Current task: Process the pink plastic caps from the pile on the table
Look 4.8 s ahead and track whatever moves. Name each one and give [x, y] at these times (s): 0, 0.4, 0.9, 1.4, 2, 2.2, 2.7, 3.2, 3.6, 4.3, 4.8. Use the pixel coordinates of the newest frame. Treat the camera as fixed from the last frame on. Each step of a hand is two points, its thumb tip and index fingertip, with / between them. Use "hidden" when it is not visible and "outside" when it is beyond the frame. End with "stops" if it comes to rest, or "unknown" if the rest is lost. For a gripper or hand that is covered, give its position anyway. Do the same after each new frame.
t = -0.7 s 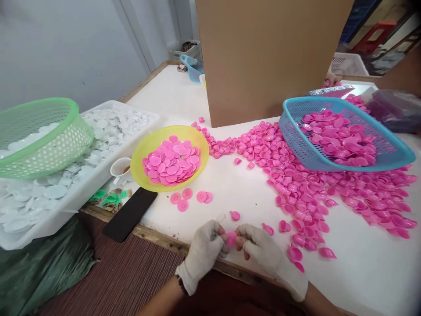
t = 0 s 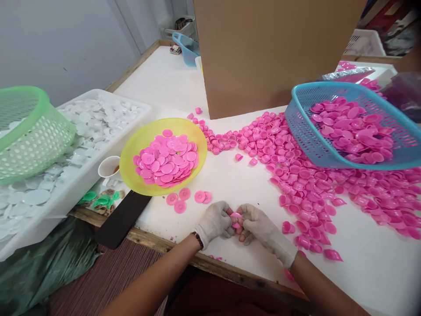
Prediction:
pink plastic disc: [236, 217] [235, 217] [263, 195] hidden hidden hidden hidden hidden hidden hidden hidden
pink domed plastic cap: [236, 225] [235, 220] [265, 198] hidden hidden hidden hidden hidden hidden hidden hidden
pink plastic disc: [199, 197] [199, 197] [199, 197] [200, 198] [245, 219] [243, 217] [242, 215] [243, 212] hidden hidden hidden
pink domed plastic cap: [272, 229] [272, 229] [272, 229] [257, 224] [247, 221] [243, 221] [243, 221] [245, 217] hidden hidden hidden
pink plastic disc: [207, 197] [207, 197] [207, 197] [207, 197] [207, 197] [207, 197] [207, 197] [207, 197] [210, 206] [216, 222] [236, 236]
left hand: [239, 218]/[233, 215] [234, 225]/[232, 218] [225, 218]/[224, 210] [196, 200]/[202, 199] [237, 221]/[235, 217] [240, 213]/[237, 210] [239, 218]/[237, 213] [238, 219]/[237, 211] [213, 210]/[216, 204] [217, 220]/[217, 218] [233, 239]/[235, 238]
right hand: [236, 220]/[237, 217] [237, 215]/[237, 218] [272, 208]/[271, 203] [264, 228]/[262, 234] [250, 225]/[252, 231] [246, 216]/[248, 223] [245, 219]/[245, 222] [252, 214]/[254, 217] [272, 170]/[264, 163] [240, 207]/[241, 211] [241, 237]/[245, 243]

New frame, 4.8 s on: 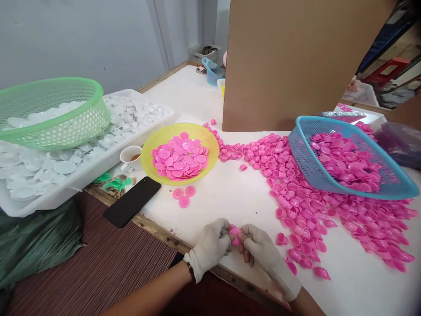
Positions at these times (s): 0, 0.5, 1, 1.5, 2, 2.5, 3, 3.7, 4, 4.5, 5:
pink plastic disc: [235, 233] [233, 226] [233, 219] [232, 220] [231, 223] [231, 226] hidden hidden hidden hidden hidden
pink domed plastic cap: [236, 241] [234, 234] [235, 233] [235, 233] [233, 231] [230, 234] hidden hidden hidden hidden hidden
pink plastic disc: [190, 190] [190, 190] [190, 190] [190, 190] [190, 190] [190, 190] [197, 200] [210, 216] [243, 245] [239, 218] [239, 217]
left hand: [231, 237]/[232, 237] [235, 229]/[232, 226] [234, 227]/[233, 227] [231, 228]/[232, 228] [234, 235]/[232, 227] [228, 235]/[229, 228] [195, 195]/[196, 195] [207, 211]/[208, 206] [239, 239]/[240, 237] [239, 219]/[238, 218] [240, 219]/[238, 217]
right hand: [238, 237]/[241, 244] [234, 230]/[237, 233] [233, 228]/[237, 232] [233, 227]/[236, 234] [232, 227]/[234, 235] [230, 232]/[233, 238] [304, 205]/[296, 198] [250, 226]/[248, 226] [247, 245]/[248, 250] [242, 219]/[241, 222] [241, 219]/[241, 218]

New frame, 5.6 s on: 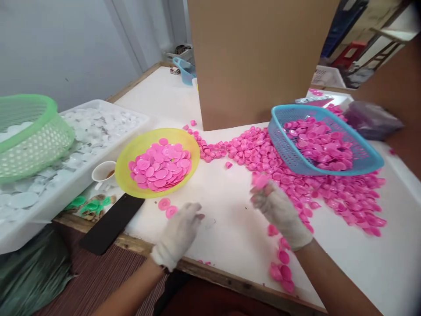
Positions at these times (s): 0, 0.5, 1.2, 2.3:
pink plastic disc: [172, 212] [187, 216] [216, 224] [220, 217]
pink domed plastic cap: hidden hidden [231, 219] [222, 222]
left hand: [200, 216]/[203, 211] [191, 217]/[193, 217] [217, 221]/[214, 224] [220, 216]/[218, 220]
right hand: [261, 197]/[262, 192] [267, 188]/[264, 186] [237, 222]/[232, 223] [226, 219]/[226, 223]

